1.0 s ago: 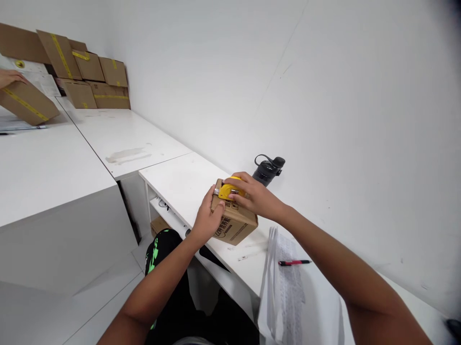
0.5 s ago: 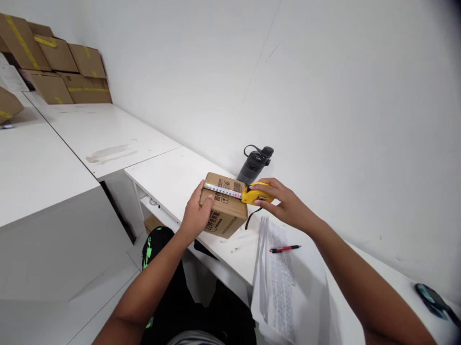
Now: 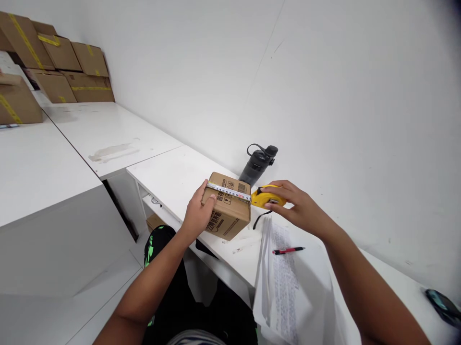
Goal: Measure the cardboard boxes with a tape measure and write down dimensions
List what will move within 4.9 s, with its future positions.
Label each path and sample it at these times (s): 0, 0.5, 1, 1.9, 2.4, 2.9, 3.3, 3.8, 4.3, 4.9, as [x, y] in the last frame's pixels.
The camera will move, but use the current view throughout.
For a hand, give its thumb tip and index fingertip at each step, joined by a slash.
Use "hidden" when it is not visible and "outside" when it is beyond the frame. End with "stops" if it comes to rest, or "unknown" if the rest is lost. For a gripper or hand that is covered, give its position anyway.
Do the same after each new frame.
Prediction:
small printed cardboard box: [228, 209] [229, 208] [228, 192] stops
yellow tape measure: [267, 196] [270, 202] [268, 201] [248, 192] [222, 177] [323, 246] [292, 241] [274, 234] stops
red and black pen: [288, 250] [288, 250] [288, 250] [288, 250] [288, 250] [289, 244] [290, 242] [355, 297] [349, 298] [348, 299]
left hand: [212, 195]/[206, 180] [213, 195]/[209, 179] [214, 182]/[211, 185] [211, 181]/[205, 180] [206, 173]/[205, 173] [299, 252]/[304, 236] [290, 241]/[291, 229] [275, 238]/[275, 228] [276, 241]/[278, 232] [276, 238]/[276, 231]
right hand: [269, 204]/[261, 193] [272, 210]/[264, 198] [270, 208]/[261, 197] [248, 197]/[237, 182] [225, 185]/[213, 174] [330, 286]/[366, 238] [309, 248]/[303, 240] [339, 267]/[318, 267] [320, 267]/[334, 295] [316, 272]/[337, 298]

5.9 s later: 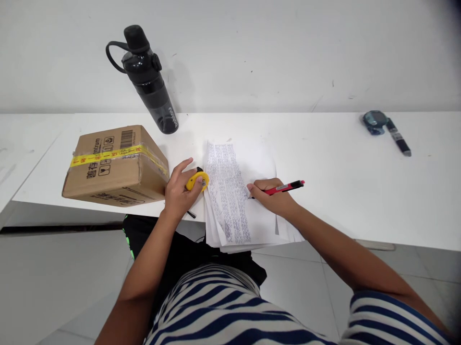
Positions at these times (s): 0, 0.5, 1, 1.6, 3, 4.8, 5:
small printed cardboard box: [117, 167] [117, 167] [117, 167] [117, 167] [127, 181] hidden [121, 196]
yellow tape measure: [197, 180] [198, 180] [199, 180] [191, 238] [154, 150] [107, 149] [103, 167]
red and black pen: [277, 189] [278, 188] [278, 188] [161, 234] stops
left hand: [200, 178]/[197, 172] [201, 178]/[198, 172] [202, 180]/[199, 172] [188, 266]/[168, 254] [84, 165]/[85, 154] unknown
right hand: [246, 186]/[265, 199] [247, 185]/[266, 198] [248, 186]/[261, 200] [206, 242]/[187, 189] [153, 171]/[153, 156] [95, 176]/[112, 157] [88, 193]/[110, 173]

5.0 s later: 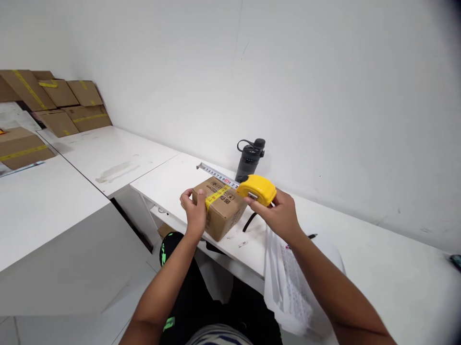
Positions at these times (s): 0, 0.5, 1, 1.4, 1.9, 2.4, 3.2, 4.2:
small printed cardboard box: [220, 208] [218, 208] [219, 207] [221, 207] [221, 206] [207, 214] [215, 201] [213, 210]
yellow tape measure: [257, 190] [255, 206] [260, 204] [260, 208] [260, 208] [276, 193] [266, 211] [254, 201]
left hand: [199, 190]/[192, 190] [202, 192]/[196, 181] [206, 191]/[201, 184] [207, 192]/[201, 185] [203, 192]/[198, 187] [178, 215]/[177, 206] [222, 211]/[221, 207] [199, 190]/[197, 199]
right hand: [246, 198]/[250, 193] [246, 213]/[250, 208] [251, 212]/[254, 211] [250, 215]/[254, 212] [250, 216]/[254, 214] [270, 198]/[273, 201] [256, 225]/[252, 205] [251, 209]/[252, 191]

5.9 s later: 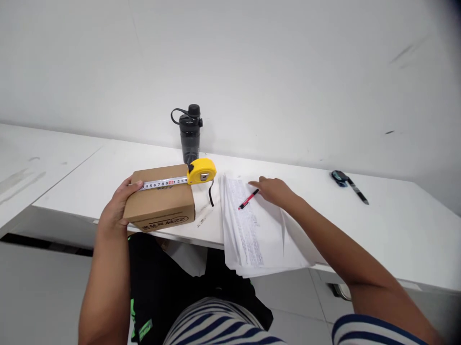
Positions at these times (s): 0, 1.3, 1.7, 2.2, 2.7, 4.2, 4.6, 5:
small printed cardboard box: hidden [163, 193] [163, 192] [163, 192] [163, 193] [165, 192] [162, 198] [161, 205]
red and black pen: [249, 199] [290, 218] [291, 219] [291, 218] [290, 217] [290, 214] [245, 219] [245, 219]
right hand: [259, 187]/[249, 183] [261, 217]/[276, 230] [261, 217]/[278, 228] [262, 217]/[279, 228] [263, 216]/[280, 228] [264, 214]/[280, 227] [265, 212]/[269, 195] [197, 190]/[200, 160]

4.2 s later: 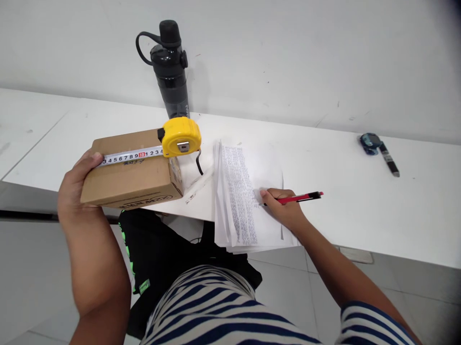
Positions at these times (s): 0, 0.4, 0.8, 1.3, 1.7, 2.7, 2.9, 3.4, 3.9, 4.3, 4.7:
small printed cardboard box: [133, 170] [126, 178] [125, 188] [123, 195] [119, 201] [89, 211] [89, 211] [89, 211] [89, 211] [89, 211] [132, 170]
yellow tape measure: [180, 137] [183, 142] [175, 149] [117, 150] [93, 159] [140, 123] [178, 133] [180, 140] [160, 195] [168, 166] [179, 127]
red and black pen: [294, 198] [245, 188] stops
left hand: [104, 156]/[105, 148] [98, 159]/[103, 151] [91, 165]/[100, 153] [77, 162]/[100, 154] [42, 174]/[90, 152] [53, 164]/[57, 192] [86, 179]/[88, 200] [67, 159]/[74, 177] [136, 137]/[131, 147] [109, 129]/[119, 142] [147, 196]/[126, 148]
right hand: [261, 191]/[278, 206] [262, 188]/[269, 168] [170, 167]/[174, 123] [106, 171]/[121, 143] [86, 177]/[104, 151] [144, 149]/[148, 111] [179, 145]/[178, 124] [173, 166]/[182, 129] [126, 228]/[139, 182] [151, 188]/[156, 145] [166, 147]/[187, 105]

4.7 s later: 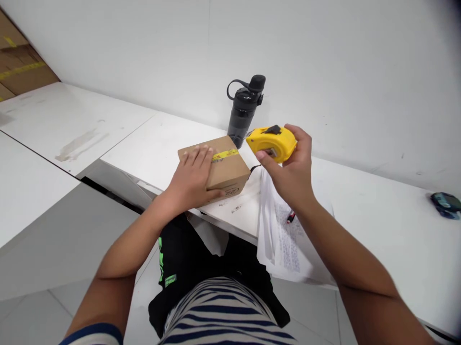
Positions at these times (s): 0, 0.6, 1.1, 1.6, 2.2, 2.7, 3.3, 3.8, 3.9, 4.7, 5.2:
yellow tape measure: [272, 144] [194, 136] [214, 136] [251, 143] [285, 208] [301, 198] [289, 192] [287, 190] [287, 190] [281, 191] [279, 192]
red and black pen: [292, 216] [292, 216] [292, 216] [292, 216] [292, 216] [292, 216] [357, 244] [354, 248] stops
left hand: [223, 190]/[213, 151] [158, 171]/[172, 155] [172, 140]/[165, 163] [190, 149]/[185, 166] [256, 212]/[229, 218] [309, 209]/[302, 191] [291, 200]/[286, 192] [290, 199]/[291, 185] [290, 199]/[290, 184] [288, 204]/[286, 185] [281, 203]/[284, 183]
right hand: [258, 156]/[281, 130] [189, 148]/[189, 119] [212, 153]/[206, 112] [248, 156]/[244, 129] [286, 210]/[289, 191] [314, 209]/[303, 192] [342, 222]/[326, 227] [321, 224]/[348, 245] stops

